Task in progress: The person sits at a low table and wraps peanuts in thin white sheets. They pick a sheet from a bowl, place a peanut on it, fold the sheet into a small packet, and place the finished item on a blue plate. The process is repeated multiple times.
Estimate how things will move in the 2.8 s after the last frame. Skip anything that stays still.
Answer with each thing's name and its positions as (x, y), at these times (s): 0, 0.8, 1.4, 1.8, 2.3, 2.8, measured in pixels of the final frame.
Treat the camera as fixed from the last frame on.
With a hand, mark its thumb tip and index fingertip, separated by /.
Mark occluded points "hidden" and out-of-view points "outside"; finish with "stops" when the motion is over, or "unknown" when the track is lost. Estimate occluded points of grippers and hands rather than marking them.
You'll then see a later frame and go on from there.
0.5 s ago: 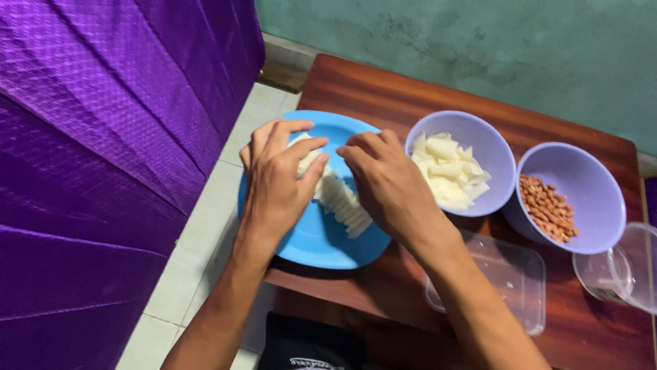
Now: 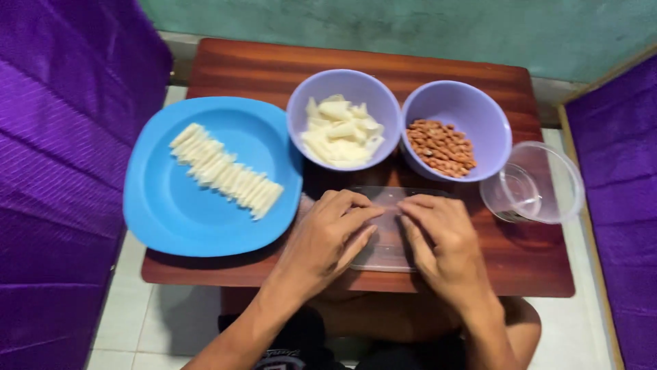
thin white sheet: hidden hidden hidden (338, 122) (339, 126) (347, 134)
left hand: (373, 226)/(383, 210) (338, 167)/(350, 152) (338, 157)/(334, 153) (335, 140)/(336, 129) (335, 127)/(338, 127) (341, 128)/(357, 119)
right hand: (405, 221)/(400, 206) (391, 204)/(389, 171) (358, 182)/(355, 175) (360, 181)/(357, 175) (360, 184)/(357, 177) (364, 181)/(358, 169)

